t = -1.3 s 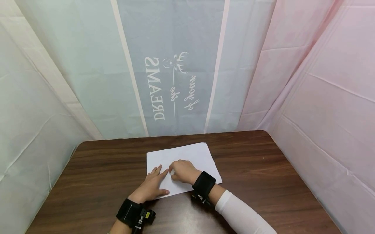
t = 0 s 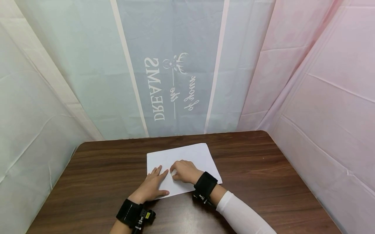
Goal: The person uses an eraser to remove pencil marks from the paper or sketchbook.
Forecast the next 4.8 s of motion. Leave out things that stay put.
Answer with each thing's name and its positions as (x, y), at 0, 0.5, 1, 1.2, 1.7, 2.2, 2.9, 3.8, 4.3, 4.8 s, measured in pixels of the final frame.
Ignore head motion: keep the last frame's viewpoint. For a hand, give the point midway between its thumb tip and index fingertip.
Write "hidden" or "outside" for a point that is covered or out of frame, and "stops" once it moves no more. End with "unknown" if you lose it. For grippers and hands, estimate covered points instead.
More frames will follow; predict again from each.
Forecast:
small white eraser: (174, 172) (175, 172) (176, 172) (176, 172) (177, 172) (178, 172) (179, 172) (181, 171) stops
right hand: (174, 176) (175, 176) (176, 176) (176, 176) (177, 177) (178, 177) (180, 176) (181, 177) stops

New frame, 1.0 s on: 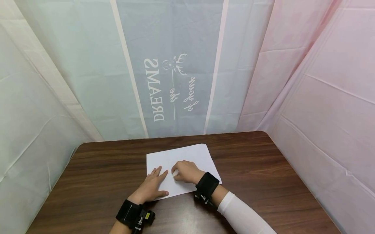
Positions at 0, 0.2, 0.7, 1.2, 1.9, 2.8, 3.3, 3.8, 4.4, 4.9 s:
small white eraser: (175, 173) (176, 173) (177, 173) (178, 173) (179, 172) (181, 172) (183, 172) (183, 171) stops
right hand: (176, 177) (176, 177) (177, 177) (178, 177) (179, 177) (181, 177) (182, 177) (184, 177) stops

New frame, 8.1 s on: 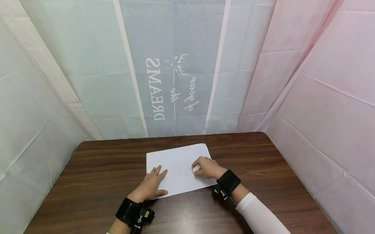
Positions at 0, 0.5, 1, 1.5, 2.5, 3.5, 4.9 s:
small white eraser: (196, 168) (197, 168) (197, 168) (195, 168) (174, 168) stops
right hand: (197, 174) (198, 173) (198, 173) (195, 172) (172, 171) (171, 173) (174, 172)

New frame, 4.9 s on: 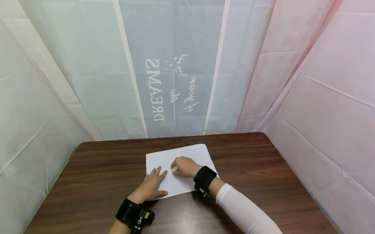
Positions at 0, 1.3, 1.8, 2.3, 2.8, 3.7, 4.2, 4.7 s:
small white eraser: (175, 169) (178, 168) (180, 168) (181, 167) (182, 167) (184, 166) (186, 167) (187, 166)
right hand: (174, 172) (178, 171) (180, 171) (181, 171) (182, 171) (184, 171) (186, 170) (187, 170)

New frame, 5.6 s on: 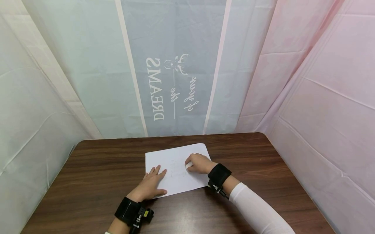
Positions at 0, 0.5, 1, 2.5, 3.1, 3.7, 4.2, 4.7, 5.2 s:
small white eraser: (189, 165) (191, 165) (192, 164) (194, 165) (187, 164) (172, 164) stops
right hand: (189, 169) (190, 169) (192, 168) (194, 168) (186, 167) (171, 168) stops

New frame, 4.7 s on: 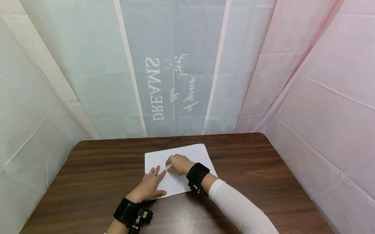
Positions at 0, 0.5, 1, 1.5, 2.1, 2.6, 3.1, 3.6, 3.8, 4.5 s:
small white eraser: (169, 166) (170, 166) (172, 166) (173, 166) (175, 165) (177, 165) (178, 165) (180, 164) (180, 164) (183, 164)
right hand: (169, 170) (170, 170) (171, 170) (173, 169) (175, 169) (176, 169) (178, 169) (180, 168) (181, 168) (183, 168)

